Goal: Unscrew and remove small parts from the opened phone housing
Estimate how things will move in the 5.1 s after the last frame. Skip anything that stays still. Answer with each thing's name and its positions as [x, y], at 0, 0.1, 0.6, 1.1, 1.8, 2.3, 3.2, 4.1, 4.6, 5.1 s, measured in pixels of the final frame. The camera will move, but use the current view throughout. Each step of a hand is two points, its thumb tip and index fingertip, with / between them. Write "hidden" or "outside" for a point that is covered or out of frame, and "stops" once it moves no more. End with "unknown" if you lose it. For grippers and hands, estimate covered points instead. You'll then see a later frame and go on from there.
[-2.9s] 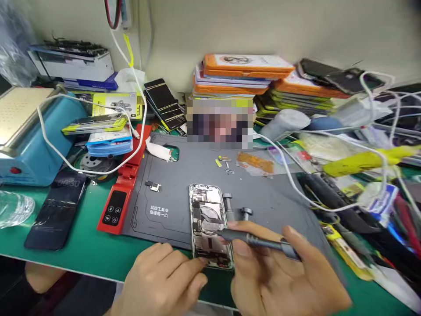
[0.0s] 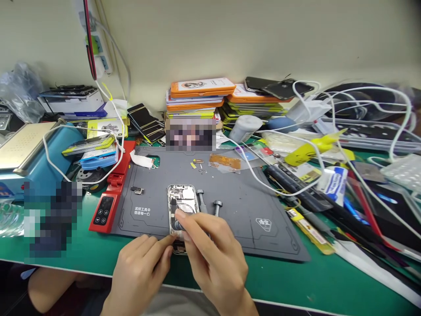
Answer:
gray precision screwdriver: [178, 225] [178, 224] [179, 226] [180, 225] [182, 224] [259, 219] [266, 224] hidden hidden [241, 216]
gray precision screwdriver: [202, 204] [202, 204] [202, 204] [202, 204] [202, 204] [202, 204] [202, 204] [202, 219] [223, 219] [275, 234]
small black and silver phone module: [137, 190] [137, 190] [137, 190] [137, 190] [137, 190] [137, 190] hidden [149, 211] [148, 212] [152, 213]
left hand: [168, 245]/[176, 237] [168, 245]/[176, 237] [168, 246]/[176, 240] [168, 246]/[176, 238] [168, 247]/[177, 241] [167, 246]/[175, 238] [139, 190]/[139, 194] [147, 200]/[150, 202] [140, 198]/[148, 199] [149, 202]/[150, 201]
right hand: [190, 229]/[178, 211] [192, 230]/[181, 213] [193, 229]/[181, 214] [191, 229]/[182, 213] [183, 229]/[185, 210] [254, 224]/[281, 199] [255, 223]/[305, 201] [200, 209]/[205, 215] [208, 211]/[215, 215] [272, 232]/[280, 229]

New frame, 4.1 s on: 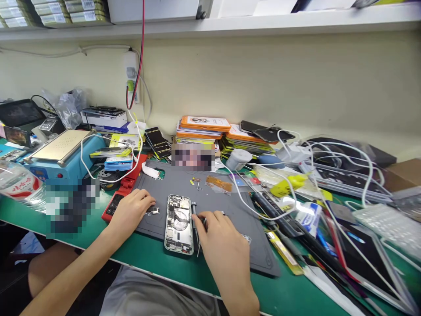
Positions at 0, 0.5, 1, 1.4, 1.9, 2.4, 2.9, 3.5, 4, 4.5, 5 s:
gray precision screwdriver: [195, 225] [211, 226] [250, 237] [243, 236] [241, 235] [237, 235] [234, 235] [235, 234] [234, 232] [233, 232] [194, 216]
small black and silver phone module: [153, 211] [152, 211] [158, 209] [160, 210] [186, 239] hidden hidden hidden hidden hidden hidden
left hand: [153, 201]/[155, 205] [148, 198]/[154, 201] [156, 201]/[156, 202] [159, 213]/[157, 212] [190, 248]/[188, 241] [185, 253]/[190, 247] [181, 257]/[192, 249] [181, 257]/[190, 250] [185, 258]/[191, 253] [184, 272]/[193, 254] [180, 255]/[190, 248]
right hand: [195, 213]/[198, 222] [201, 216]/[207, 223] [246, 237]/[255, 239] [236, 242]/[248, 237] [235, 244]/[244, 236] [234, 240]/[241, 233] [233, 236]/[238, 230] [233, 236]/[241, 230] [235, 235]/[244, 232] [233, 234]/[252, 233] [201, 224]/[209, 226]

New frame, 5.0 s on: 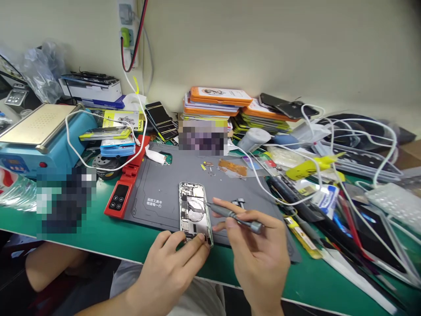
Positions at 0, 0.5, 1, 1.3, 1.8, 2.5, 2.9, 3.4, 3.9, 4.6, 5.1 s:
gray precision screwdriver: [232, 215] [189, 201] [220, 206] [231, 226] [230, 229] [231, 229] [230, 229] [229, 230] [229, 230] [232, 228] [233, 229]
left hand: [201, 253]/[210, 242] [193, 237]/[199, 243] [204, 244]/[210, 232] [207, 239]/[212, 232] [205, 239]/[214, 231] [203, 237]/[214, 230] [202, 239]/[213, 231] stops
right hand: [228, 219]/[239, 221] [188, 203]/[183, 195] [224, 208]/[228, 192] [235, 221]/[243, 203] [233, 223]/[240, 207] [232, 223]/[242, 206] [231, 225]/[241, 206] [231, 224]/[240, 205] [230, 224]/[238, 205] [237, 223]/[243, 204] [239, 222]/[245, 204]

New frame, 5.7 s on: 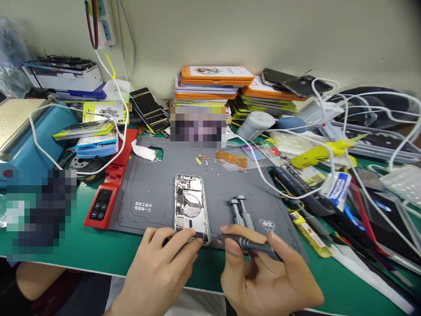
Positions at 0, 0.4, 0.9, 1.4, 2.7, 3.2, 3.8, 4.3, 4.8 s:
gray precision screwdriver: [247, 244] [240, 236] [233, 237] [231, 231] [237, 236] [239, 239] [239, 239] [238, 239] [235, 234]
left hand: [191, 248]/[204, 241] [191, 246]/[203, 240] [190, 247]/[204, 240] [191, 248]/[204, 239] [177, 249]/[189, 238] [141, 194]/[142, 194] [141, 187]/[142, 191] [187, 232]/[179, 257] [195, 242]/[190, 248]
right hand: [226, 233]/[245, 229] [223, 232]/[238, 220] [230, 240]/[248, 232] [231, 236]/[248, 224] [231, 237]/[255, 230] [232, 241]/[258, 234] [231, 243]/[255, 236] [228, 241]/[257, 232] [219, 235]/[253, 220]

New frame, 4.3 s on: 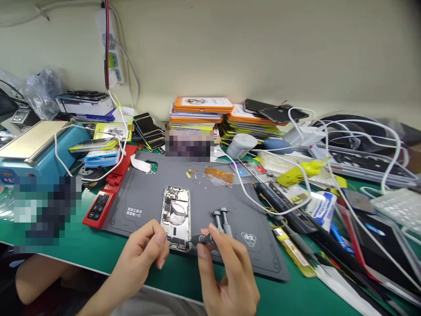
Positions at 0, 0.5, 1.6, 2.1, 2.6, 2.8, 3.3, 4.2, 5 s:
gray precision screwdriver: [206, 240] [206, 236] [219, 247] stops
left hand: [164, 230]/[159, 255] [172, 242]/[171, 250] [183, 253]/[181, 263] [182, 253]/[186, 260] [181, 253]/[188, 257] [180, 253]/[187, 257] [183, 254]/[187, 259] [183, 255]/[188, 257] [182, 254]/[188, 256]
right hand: [203, 245]/[214, 230] [197, 240]/[215, 222] [221, 248]/[244, 226] [220, 248]/[241, 225] [218, 250]/[238, 226] [219, 251]/[238, 228] [220, 250]/[238, 227] [221, 247]/[238, 225] [221, 244]/[237, 226]

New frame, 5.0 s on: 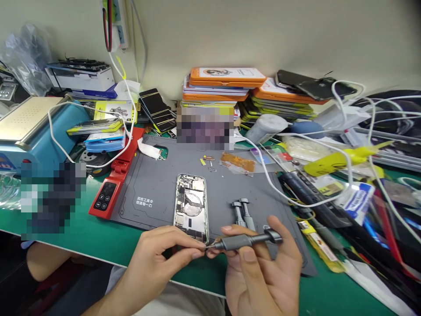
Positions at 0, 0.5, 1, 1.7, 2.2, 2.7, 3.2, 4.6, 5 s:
right hand: [249, 241]/[267, 219] [248, 242]/[267, 225] [248, 243]/[270, 224] [247, 242]/[271, 223] [245, 241]/[269, 222] [244, 239]/[267, 220] [246, 239]/[266, 218] [247, 236]/[263, 216] [243, 235]/[257, 214]

